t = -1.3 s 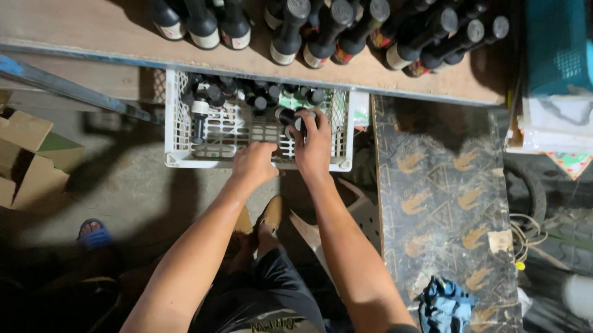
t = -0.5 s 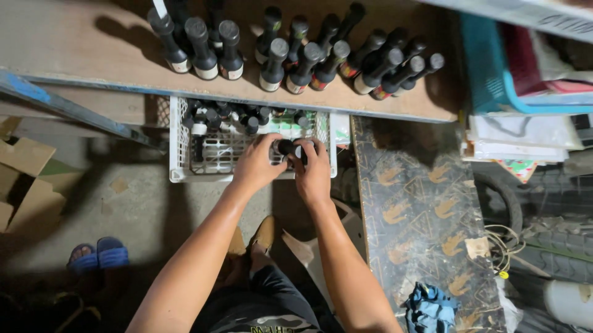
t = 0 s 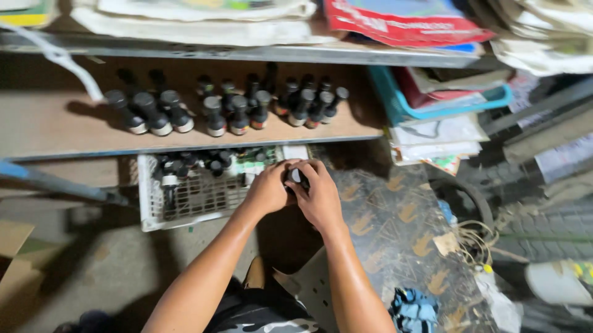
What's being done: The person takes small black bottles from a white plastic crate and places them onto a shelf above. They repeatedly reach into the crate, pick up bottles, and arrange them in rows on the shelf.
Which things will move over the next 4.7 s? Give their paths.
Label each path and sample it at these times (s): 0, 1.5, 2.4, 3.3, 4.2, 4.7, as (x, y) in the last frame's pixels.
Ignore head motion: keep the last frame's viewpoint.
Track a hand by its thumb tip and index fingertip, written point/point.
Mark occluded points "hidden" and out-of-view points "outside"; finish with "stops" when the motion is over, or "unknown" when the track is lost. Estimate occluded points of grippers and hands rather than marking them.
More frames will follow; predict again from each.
bunch of small black bottles: (295, 178) (364, 124) (363, 116) (363, 111) (361, 108) (359, 107)
left hand: (294, 188)/(302, 165) (359, 123)/(372, 104) (370, 122)/(362, 96) (375, 122)/(360, 95) (360, 123)/(355, 101) (351, 130)/(347, 106)
right hand: (287, 181)/(290, 168) (364, 123)/(387, 108) (381, 112)/(398, 96) (373, 124)/(380, 113) (368, 124)/(381, 110) (362, 128)/(367, 123)

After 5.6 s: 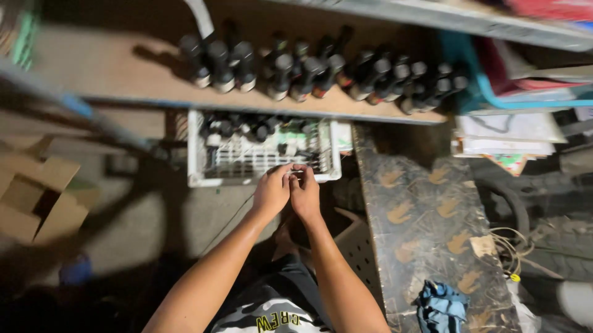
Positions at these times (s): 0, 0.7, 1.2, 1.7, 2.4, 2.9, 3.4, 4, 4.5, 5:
bunch of small black bottles: hidden (235, 148) (235, 148) (235, 148) (235, 148) (241, 143) (242, 143) (243, 153) (242, 147) (243, 130)
left hand: (285, 177)/(293, 166) (262, 189)/(267, 175) (259, 189)/(262, 181) (257, 200)/(261, 196) (260, 208)/(259, 199) (258, 201)/(255, 171) (257, 204)/(260, 174) (259, 199)/(265, 194) (253, 178)/(263, 177) (252, 167)/(258, 166)
right hand: (293, 177)/(293, 168) (269, 193)/(267, 173) (264, 199)/(265, 182) (266, 207)/(262, 197) (258, 173)/(270, 146) (257, 162)/(262, 138) (257, 162)/(261, 150) (264, 171)/(271, 160) (264, 162)/(273, 151) (266, 149)/(272, 138)

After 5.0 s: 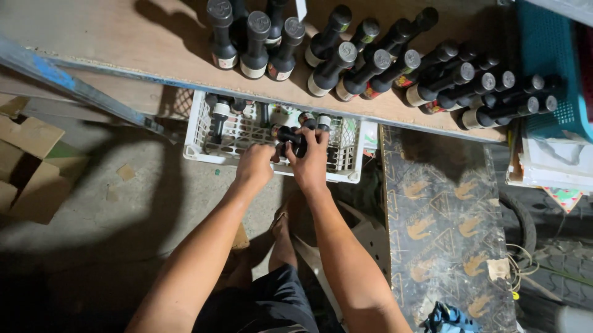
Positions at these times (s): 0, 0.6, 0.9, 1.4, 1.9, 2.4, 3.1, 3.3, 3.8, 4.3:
bunch of small black bottles: (293, 139) (305, 138) (318, 142) (347, 139) (412, 139) outside hidden hidden outside outside
left hand: (266, 163)/(273, 162) (281, 165)/(281, 111) (297, 153)/(312, 128) (314, 157)/(326, 134) (335, 156)/(348, 131) (397, 148)/(406, 115) (494, 120)/(477, 104) (459, 131)/(458, 99) (425, 136)/(424, 112) (422, 141)/(420, 111)
right hand: (288, 145)/(298, 132) (298, 143)/(310, 130) (293, 151)/(304, 136) (303, 149)/(316, 131) (324, 143)/(343, 124) (391, 127)/(421, 107) (477, 98)/(504, 80) (477, 102)/(510, 79) (423, 126)/(495, 82) (481, 121)/(477, 82)

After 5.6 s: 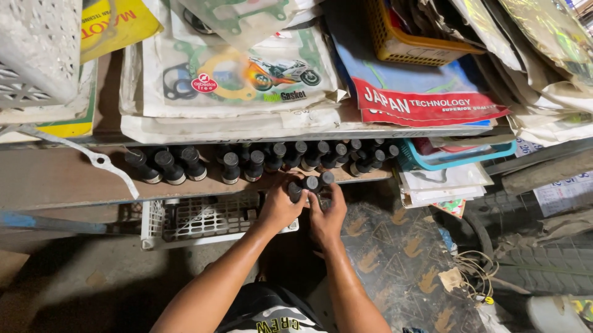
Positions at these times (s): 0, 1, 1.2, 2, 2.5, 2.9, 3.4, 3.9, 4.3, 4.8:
bunch of small black bottles: (310, 187) (326, 178) (323, 177) (316, 173) (312, 173) (314, 172) (318, 169) (329, 168) stops
left hand: (310, 190)/(302, 180) (338, 185)/(329, 170) (340, 186)/(327, 173) (325, 182)/(311, 181) (317, 180)/(309, 171) (328, 179)/(317, 173) (306, 185)/(307, 171) (307, 183)/(310, 181) (303, 186)/(307, 185) (285, 208)/(289, 206)
right hand: (306, 193)/(322, 181) (334, 177)/(348, 165) (332, 186)/(341, 177) (320, 180)/(334, 170) (314, 187)/(323, 183) (300, 194)/(313, 189) (305, 188)/(311, 183) (306, 184)/(311, 185) (307, 186)/(308, 184) (292, 211)/(290, 205)

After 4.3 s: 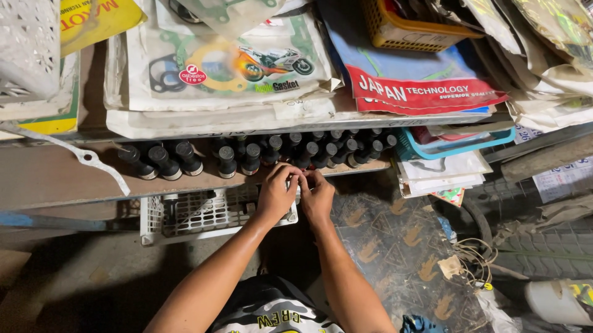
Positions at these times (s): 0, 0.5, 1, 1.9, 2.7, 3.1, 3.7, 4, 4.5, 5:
small black bottle with white label: hidden hidden (255, 214) (258, 215) (262, 212) (259, 214) (248, 225) (245, 237) (243, 242) (240, 240)
small black bottle with white label: hidden hidden (264, 199) (264, 199) (271, 197) (270, 199) (254, 214) (249, 226) (246, 230) (244, 230)
left hand: (296, 177)/(300, 176) (279, 200)/(282, 198) (247, 241)/(248, 225) (254, 241)/(254, 220) (248, 240)/(252, 228) (235, 240)/(235, 232) (243, 247)/(241, 241) (242, 256)/(239, 250) (229, 239)/(226, 238) (207, 266)/(208, 254)
right hand: (301, 177)/(301, 175) (286, 203)/(284, 197) (253, 243)/(253, 228) (264, 220)/(262, 212) (269, 222)/(269, 214) (266, 226)/(273, 219) (248, 233)/(258, 228) (245, 241)/(256, 238) stops

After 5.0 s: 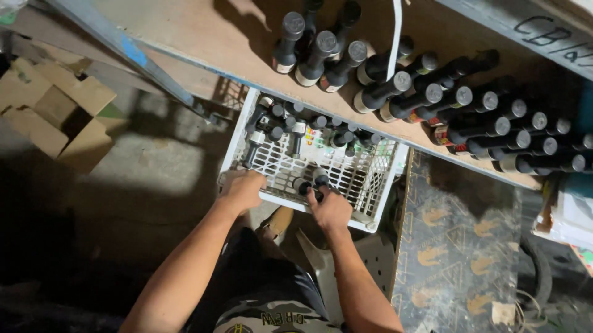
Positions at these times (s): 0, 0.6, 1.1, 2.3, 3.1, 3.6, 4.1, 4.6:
white plastic crate: (310, 157) (309, 160) (307, 162) (310, 169) (313, 168) (310, 166) stops
small black bottle with white label: (305, 188) (274, 179) (273, 187) (276, 194) (287, 185) (288, 181) (302, 189) (300, 193)
small black bottle with white label: (322, 181) (280, 165) (276, 166) (289, 176) (305, 167) (308, 166) (321, 173) (318, 174)
small black bottle with white label: (253, 147) (253, 147) (251, 144) (268, 153) (278, 164) (276, 161) (276, 162) (280, 157)
left hand: (257, 197)/(262, 184) (254, 195)/(258, 181) (264, 174)/(262, 160) (280, 164)/(275, 166) (278, 181)/(275, 178) (279, 179)/(275, 178) (282, 182)/(278, 180) (304, 170)/(295, 156)
right hand: (311, 192)/(318, 197) (269, 180)/(279, 185) (267, 184)/(275, 190) (274, 193)/(281, 197) (288, 180)/(294, 187) (293, 181)/(297, 189) (307, 190)/(314, 193) (303, 192)/(307, 197)

